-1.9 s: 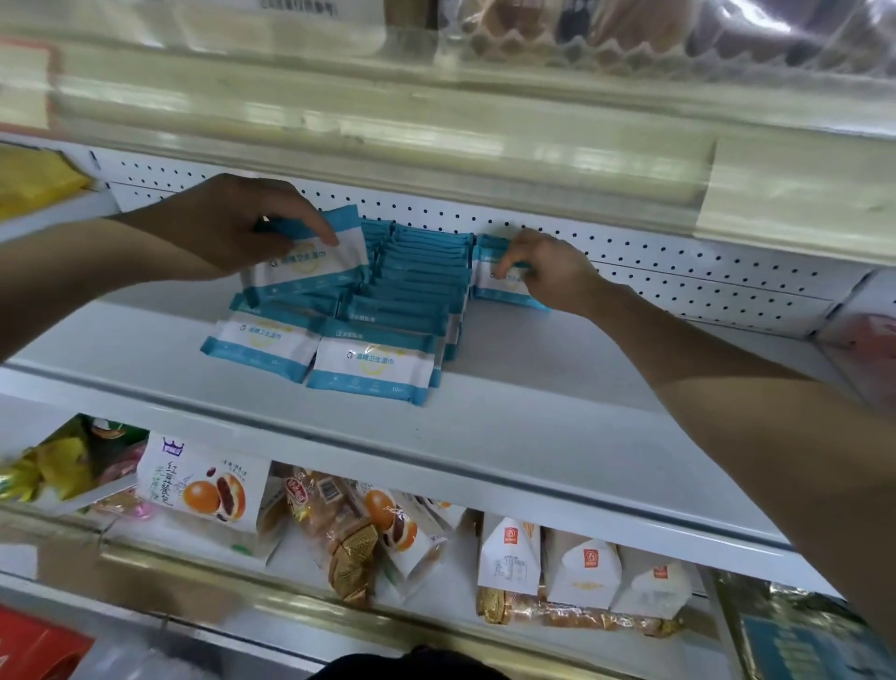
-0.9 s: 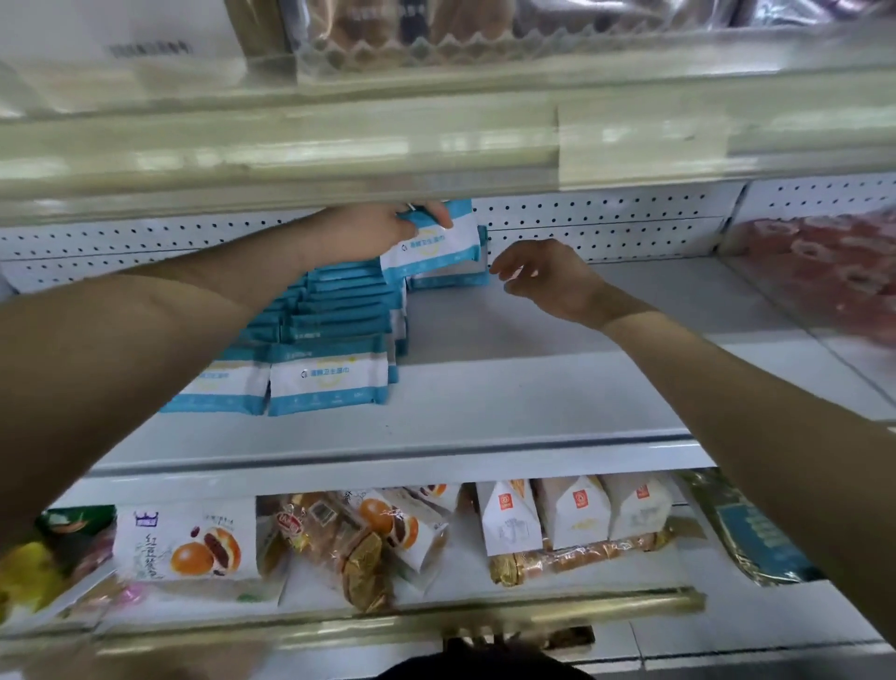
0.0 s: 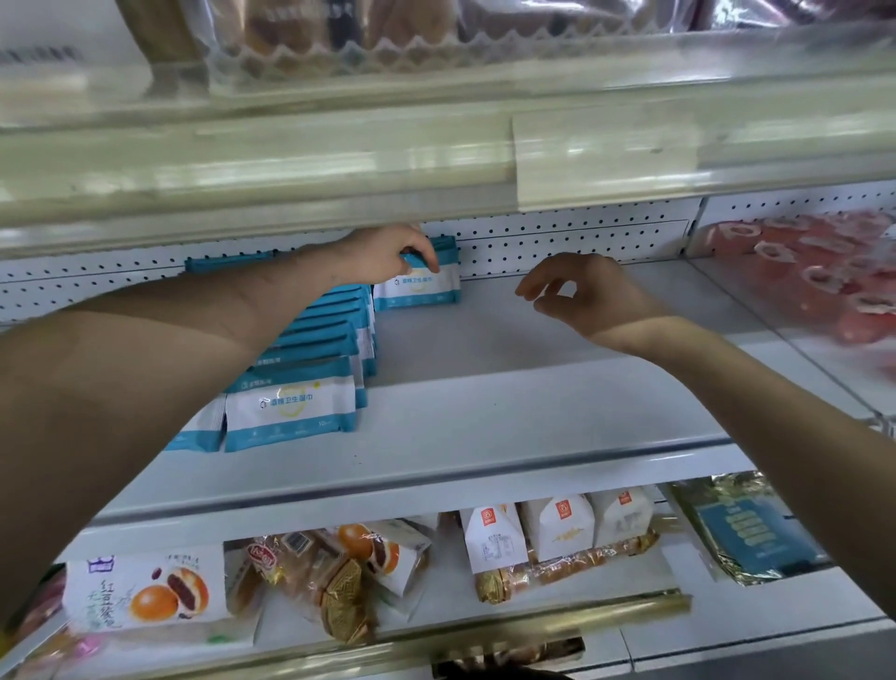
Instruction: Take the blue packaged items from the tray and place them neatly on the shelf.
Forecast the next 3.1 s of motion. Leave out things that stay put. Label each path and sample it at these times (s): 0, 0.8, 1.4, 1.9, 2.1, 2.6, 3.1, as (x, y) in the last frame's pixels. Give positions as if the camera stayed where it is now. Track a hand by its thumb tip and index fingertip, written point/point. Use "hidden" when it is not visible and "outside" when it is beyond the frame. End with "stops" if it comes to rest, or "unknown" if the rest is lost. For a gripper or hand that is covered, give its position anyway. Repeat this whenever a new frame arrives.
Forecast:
left hand: (401, 273)/(432, 275) (113, 333)/(145, 301) outside unknown
right hand: (542, 301)/(524, 298) (285, 319)/(269, 317) outside outside outside outside outside

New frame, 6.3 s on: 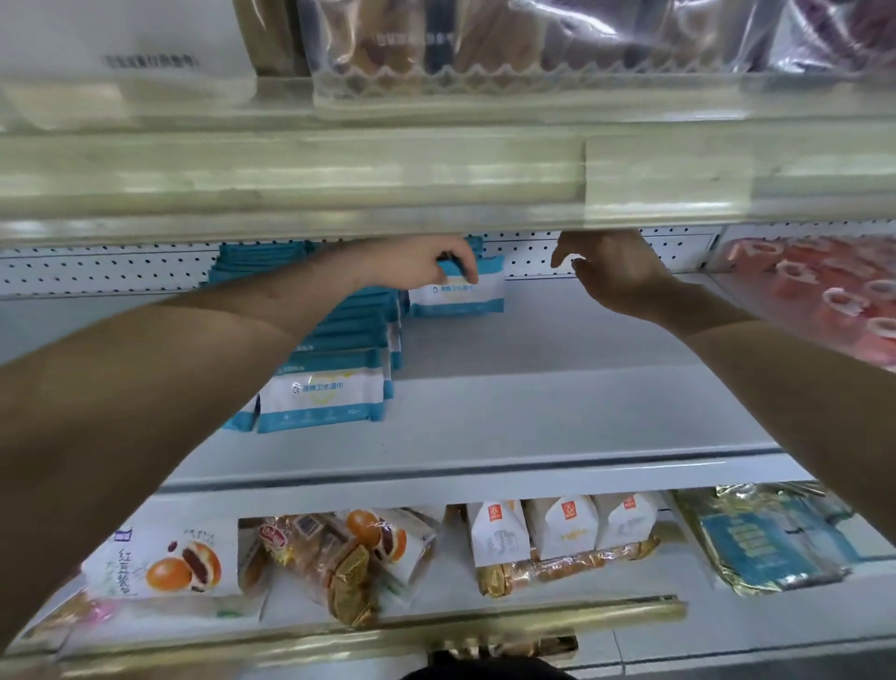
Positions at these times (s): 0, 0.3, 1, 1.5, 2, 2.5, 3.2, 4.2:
blue and white wipes pack: hidden hidden hidden hidden outside outside outside (84, 419)
left hand: (440, 276)/(469, 278) (424, 282)/(455, 288) (364, 262)/(388, 267) outside unknown
right hand: (589, 263)/(564, 263) (604, 257)/(581, 258) (488, 248)/(464, 250) (60, 350)/(41, 362) outside outside outside (160, 384)/(103, 397)

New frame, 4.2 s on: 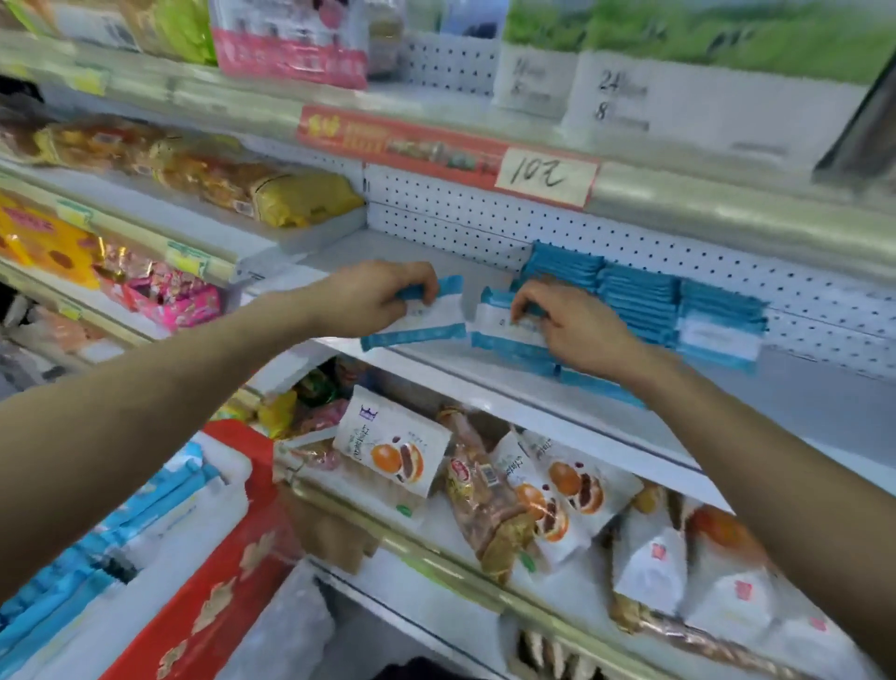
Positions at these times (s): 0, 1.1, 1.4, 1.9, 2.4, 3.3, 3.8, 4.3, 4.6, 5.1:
blue and white wipes pack: (512, 325) (724, 347) (715, 344) (725, 353) hidden hidden hidden hidden hidden hidden
blue and white wipes pack: (414, 315) (617, 302) (632, 303) (716, 315) (741, 362) (731, 359) (731, 359) hidden hidden hidden
left hand: (397, 305)/(425, 298) (602, 286)/(634, 297) (618, 287)/(650, 297) (701, 294)/(735, 308) (722, 349)/(756, 361) (696, 328)/(727, 325) (386, 313)/(403, 288) (29, 496)/(52, 455) outside outside/(33, 583)
right hand: (549, 322)/(519, 317) (766, 346)/(726, 335) (738, 352)/(718, 336) (773, 356)/(757, 339) (882, 377)/(863, 363) (802, 363)/(786, 352) (500, 311)/(489, 304) (205, 459)/(190, 460) (178, 508)/(165, 513) (198, 500)/(186, 536)

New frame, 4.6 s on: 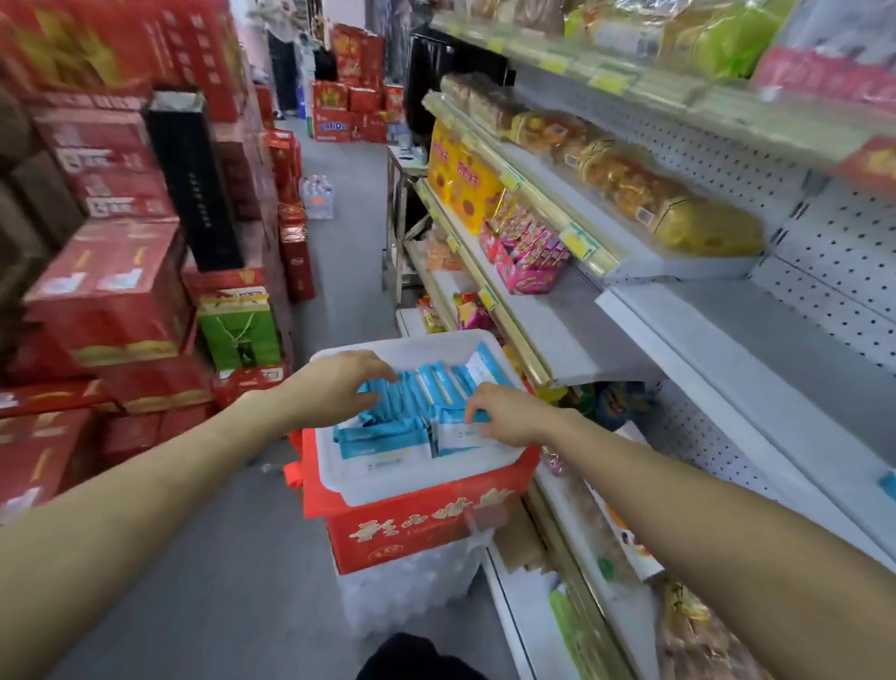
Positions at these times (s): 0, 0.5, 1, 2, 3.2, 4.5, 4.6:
blue and white wipes pack: (469, 432) (466, 433) (473, 418) (532, 378) outside outside hidden
blue and white wipes pack: (384, 446) (384, 446) (383, 437) (409, 402) outside outside outside
left hand: (373, 395)/(394, 381) (380, 418)/(398, 411) (384, 440)/(408, 437) (404, 389)/(439, 400) outside outside outside
right hand: (482, 425)/(470, 422) (493, 429)/(473, 449) (495, 410)/(469, 421) (555, 383)/(523, 379) outside outside outside

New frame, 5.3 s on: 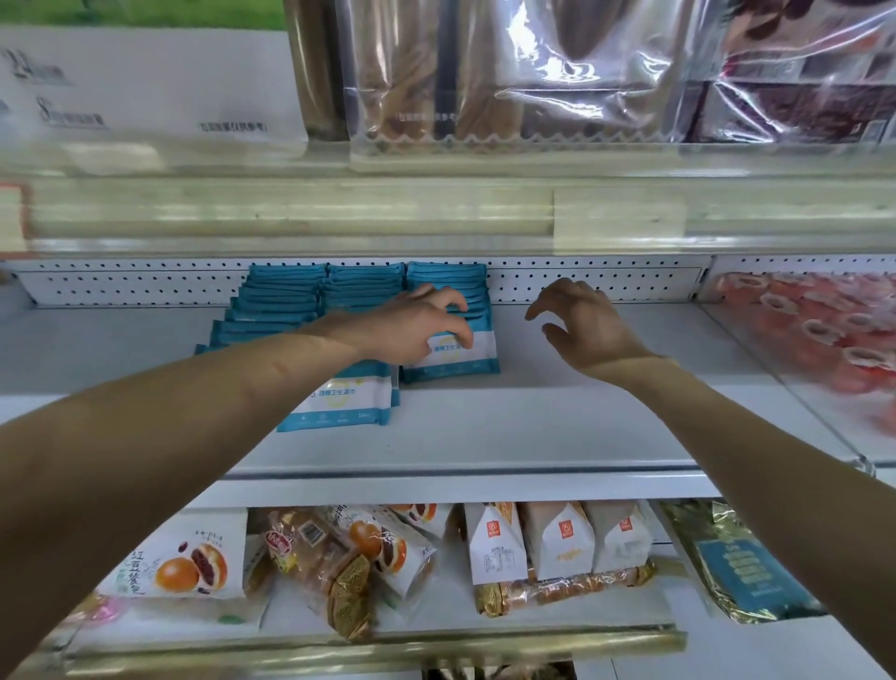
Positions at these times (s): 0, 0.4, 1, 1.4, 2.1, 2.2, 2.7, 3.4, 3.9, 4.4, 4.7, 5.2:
blue and white wipes pack: hidden hidden hidden outside outside outside outside outside outside outside (269, 377) (449, 376)
blue and white wipes pack: hidden hidden hidden outside outside outside outside outside outside outside (49, 425) (224, 386)
left hand: (417, 341)/(466, 345) (397, 340)/(437, 328) outside outside outside outside outside outside outside outside (39, 410)/(112, 388) (214, 375)/(270, 362)
right hand: (553, 329)/(532, 318) (509, 324)/(488, 314) (69, 397)/(63, 393) outside outside outside outside outside outside (16, 441)/(0, 473) (294, 359)/(284, 380) (476, 357)/(448, 375)

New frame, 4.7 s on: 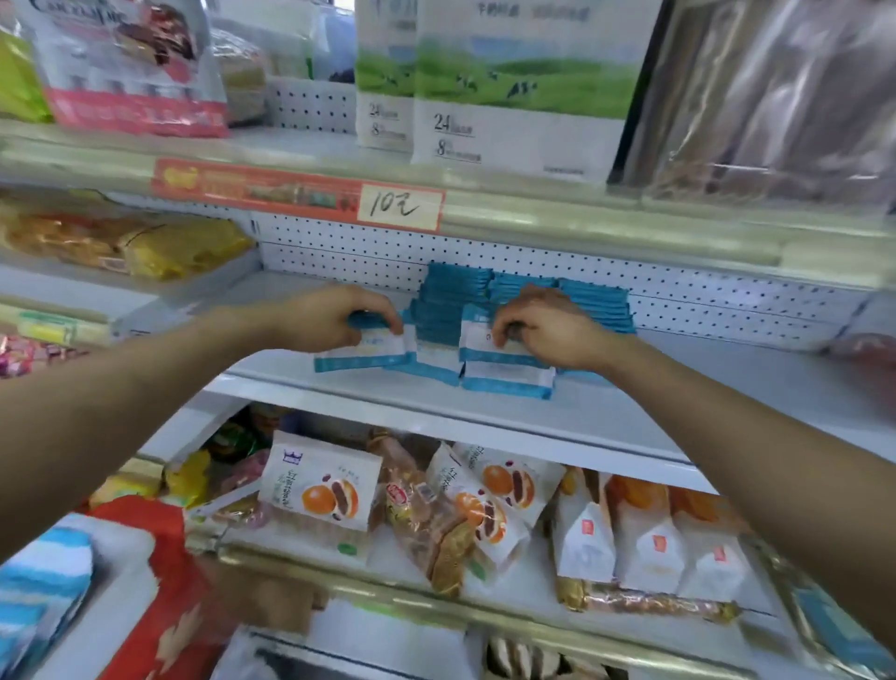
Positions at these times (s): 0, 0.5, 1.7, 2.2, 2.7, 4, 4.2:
blue and white wipes pack: (503, 341) (616, 370) (613, 368) hidden hidden hidden hidden
blue and white wipes pack: (365, 344) (467, 341) (604, 341) (607, 368) (607, 374) hidden hidden
left hand: (354, 334)/(396, 328) (452, 334)/(496, 331) (582, 332)/(633, 335) (588, 356)/(632, 362) (487, 310)/(496, 303) outside outside
right hand: (508, 333)/(499, 347) (633, 362)/(610, 371) (661, 346)/(651, 350) (699, 366)/(681, 351) (557, 311)/(539, 300) outside outside

